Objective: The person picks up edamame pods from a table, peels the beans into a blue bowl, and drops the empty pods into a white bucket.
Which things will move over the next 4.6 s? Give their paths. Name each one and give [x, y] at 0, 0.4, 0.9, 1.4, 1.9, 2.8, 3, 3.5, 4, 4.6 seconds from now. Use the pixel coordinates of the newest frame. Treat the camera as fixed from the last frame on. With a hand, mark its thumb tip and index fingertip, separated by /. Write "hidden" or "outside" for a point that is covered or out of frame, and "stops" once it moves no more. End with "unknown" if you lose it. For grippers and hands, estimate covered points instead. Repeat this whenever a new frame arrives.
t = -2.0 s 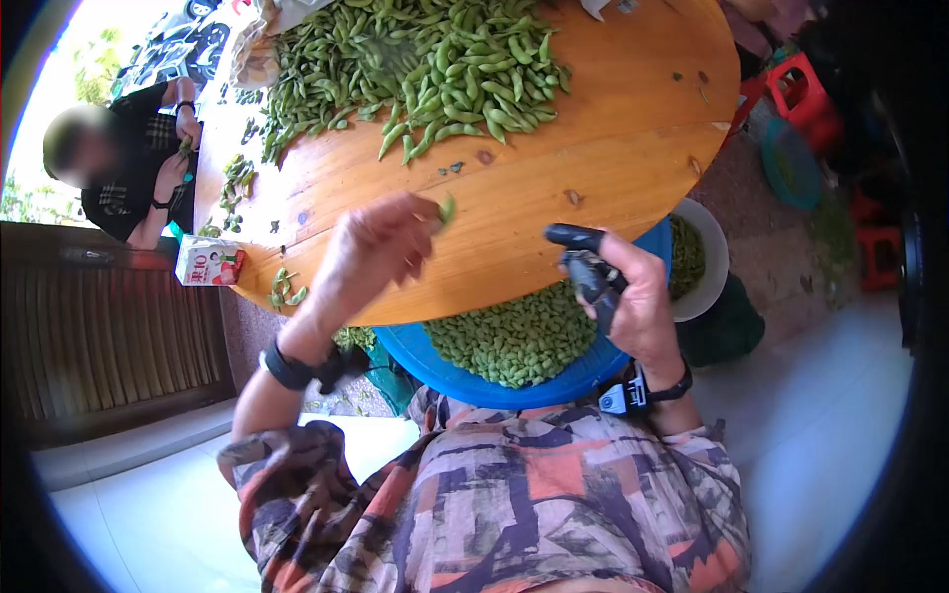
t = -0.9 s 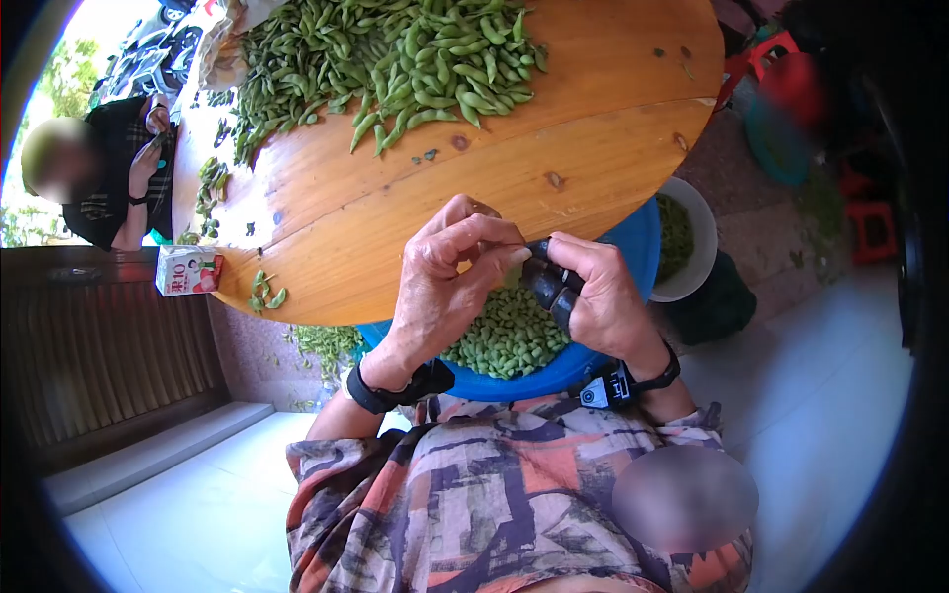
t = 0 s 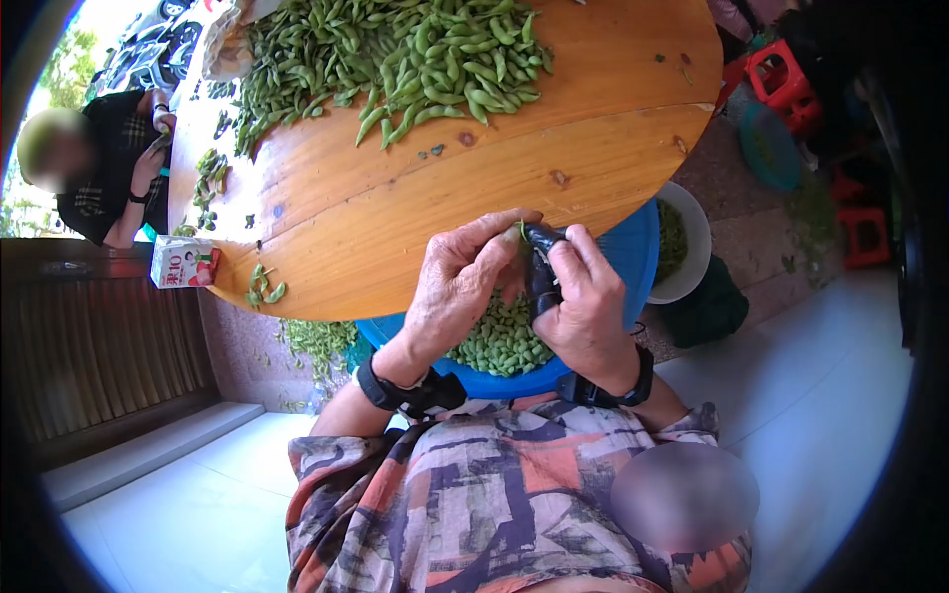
green edamame pod: [520, 234] [518, 229] [539, 228] [722, 208] hidden hidden hidden hidden hidden hidden
green edamame pod: [368, 125] [368, 125] [368, 125] [368, 125] [376, 144] [529, 229] [534, 259] [536, 251] [545, 245] hidden
green edamame pod: [385, 132] [385, 132] [385, 132] [385, 132] [385, 132] [385, 132] [385, 132] [385, 132] [385, 132] [401, 175]
left hand: [516, 238]/[540, 228] [514, 235]/[543, 205] [527, 233]/[546, 241] [470, 255]/[498, 241] [363, 156]/[368, 147] [512, 246]/[498, 219] [513, 258]/[519, 221] [538, 266]/[537, 232] [516, 268]/[530, 227] [395, 172]/[404, 159]
right hand: [550, 280]/[545, 253] [536, 271]/[541, 234] [577, 236]/[553, 238] [740, 249]/[739, 212] [676, 235]/[667, 200] [560, 240]/[533, 249] [572, 249]/[551, 266] [574, 279]/[565, 262] [568, 274]/[569, 254] [684, 242]/[675, 206]

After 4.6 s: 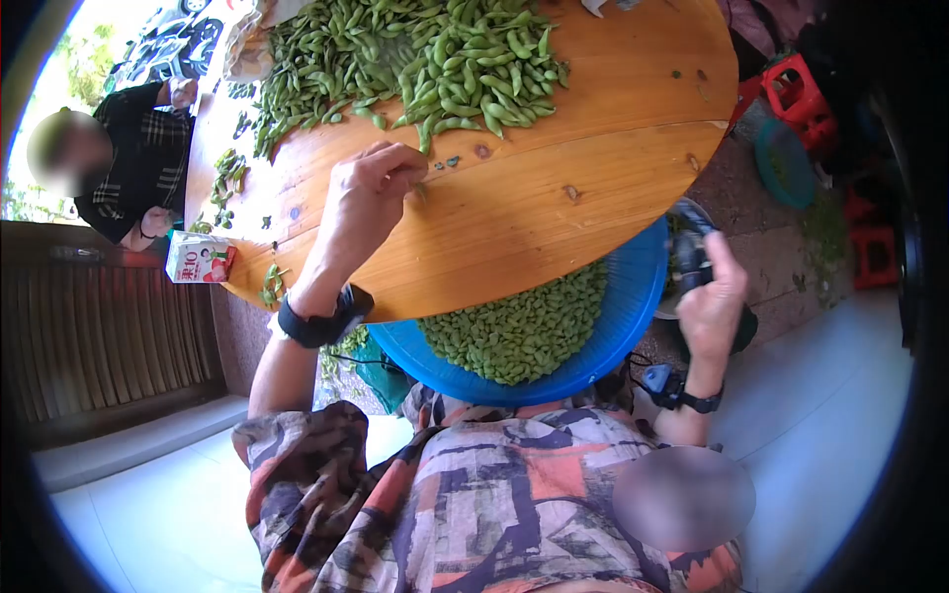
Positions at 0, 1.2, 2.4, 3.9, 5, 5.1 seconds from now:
green edamame pod: [417, 185] [532, 274] hidden hidden hidden hidden
bunch of green edamame pods: [449, 105] [449, 105] [449, 105] [478, 169] [465, 171] [465, 171]
left hand: [411, 181]/[420, 168] [517, 278]/[505, 248] [491, 345]/[490, 338] [476, 137]/[472, 108] [530, 273]/[520, 263] [523, 272]/[514, 265]
right hand: [691, 260]/[684, 224] [558, 288]/[530, 268] [570, 339]/[552, 313] [722, 247]/[721, 227] [553, 286]/[532, 263] [555, 283]/[532, 264]

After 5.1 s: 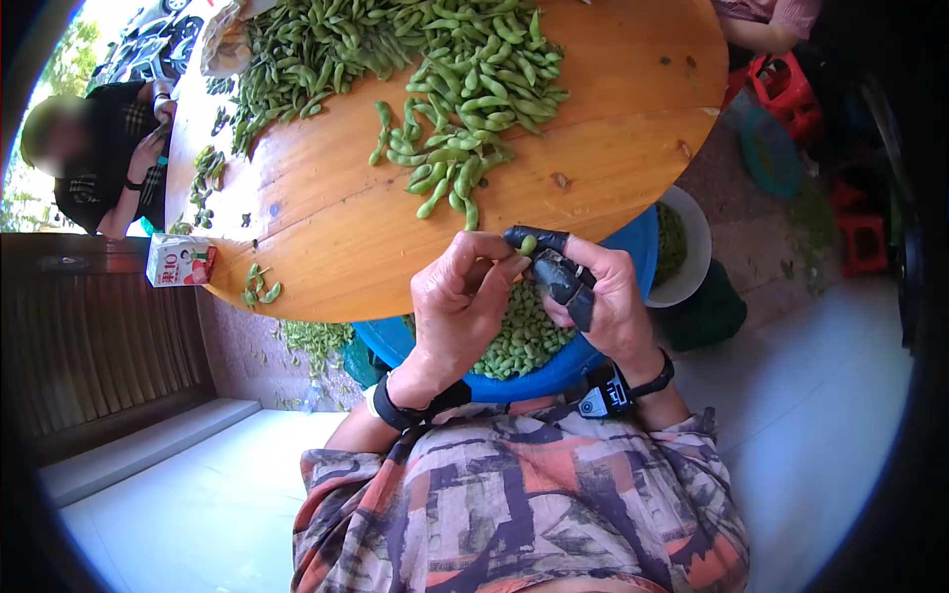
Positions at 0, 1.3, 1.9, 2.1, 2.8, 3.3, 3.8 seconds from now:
green edamame pod: [528, 245] [518, 265] [538, 267] [537, 265] hidden hidden hidden
green edamame pod: [470, 213] [470, 213] [470, 213] [470, 213] [478, 211] [520, 249] [529, 277]
left hand: [512, 264]/[502, 256] [515, 273]/[540, 244] [527, 267]/[544, 273] [525, 266]/[546, 278] [464, 225]/[459, 210] [508, 270]/[495, 259] [506, 278]/[498, 249]
right hand: [547, 275]/[522, 255] [537, 310]/[540, 268] [569, 286]/[551, 274] [560, 283]/[553, 263] [702, 272]/[696, 233] [539, 279]/[515, 266] [555, 282]/[531, 291]

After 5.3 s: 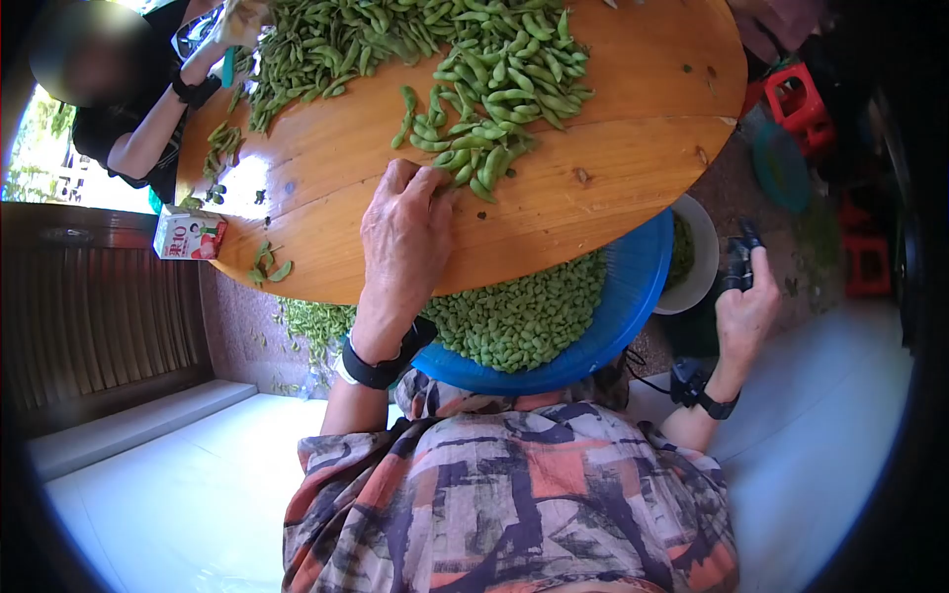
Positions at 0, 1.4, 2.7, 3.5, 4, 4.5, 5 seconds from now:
green edamame pod: hidden [556, 256] [543, 265] [567, 298] [568, 266] [566, 261] [574, 271]
left hand: [441, 192]/[438, 177] [535, 260]/[544, 269] [531, 258]/[532, 258] [542, 294]/[550, 304] [545, 272]/[546, 269] [539, 265]/[541, 265] [557, 270]/[558, 283]
right hand: [742, 282]/[746, 232] [577, 281]/[553, 246] [562, 279]/[556, 231] [574, 304]/[571, 238] [590, 293]/[562, 252] [588, 297]/[561, 248] [590, 293]/[567, 260]

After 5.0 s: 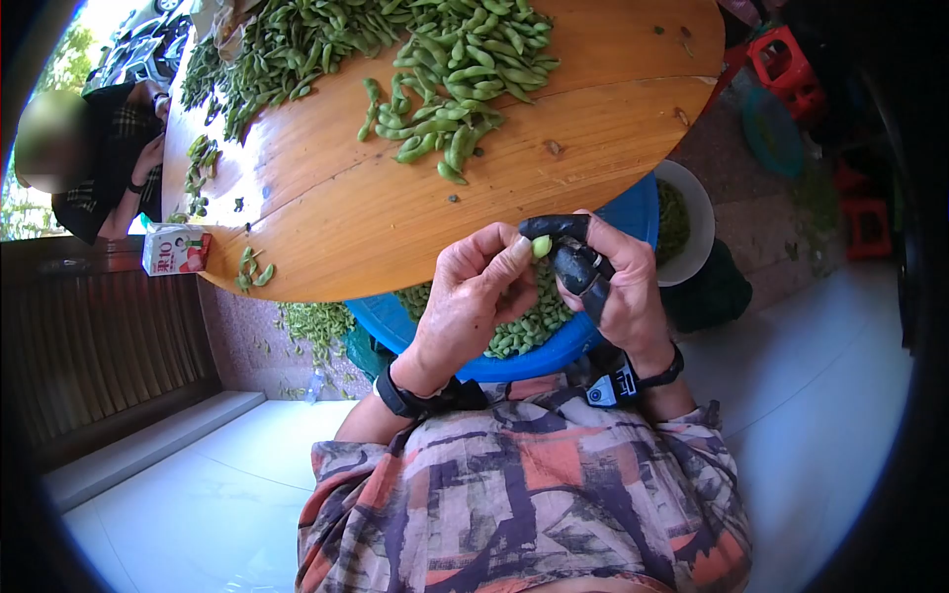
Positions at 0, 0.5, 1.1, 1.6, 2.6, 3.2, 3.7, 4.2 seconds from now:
green edamame pod: [541, 246] [521, 261] [410, 321] hidden hidden hidden hidden hidden
green edamame pod: [417, 150] [417, 150] [417, 150] [417, 150] [410, 178] [503, 250] [508, 266] [508, 257]
left hand: [530, 247]/[533, 261] [510, 254]/[513, 281] [414, 334]/[406, 322] [297, 301]/[306, 294] [407, 203]/[404, 184] [492, 262]/[489, 265] [517, 278]/[512, 285] [514, 275]/[529, 245]
right hand: [568, 268]/[540, 236] [568, 282]/[545, 246] [614, 254]/[602, 219] [608, 241]/[596, 208] [564, 237]/[547, 201] [546, 277]/[516, 239] [540, 284]/[514, 259] [549, 287]/[539, 260]

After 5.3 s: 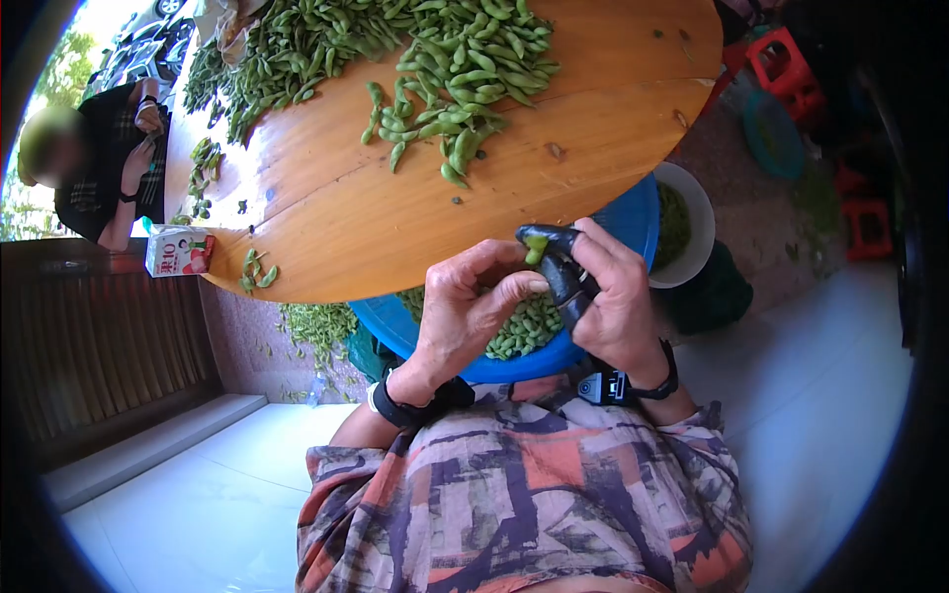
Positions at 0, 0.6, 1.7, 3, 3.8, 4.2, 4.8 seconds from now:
green edamame pod: [535, 249] [512, 243] [523, 235] hidden hidden hidden hidden
green edamame pod: [452, 176] [452, 176] [452, 176] [518, 235] hidden hidden hidden
green edamame pod: [464, 150] [464, 150] [464, 150] [464, 150] [464, 150] [464, 150] [469, 171]
left hand: [535, 272]/[524, 267] [522, 267]/[524, 274] [523, 274]/[540, 290] [497, 260]/[499, 247] [484, 291]/[502, 291] [498, 218]/[491, 181] [459, 198]/[465, 183]
right hand: [561, 276]/[549, 246] [565, 279]/[549, 248] [570, 275]/[566, 223] [548, 261]/[527, 264] [599, 259]/[585, 206] [698, 253]/[630, 209] [679, 236]/[611, 213]

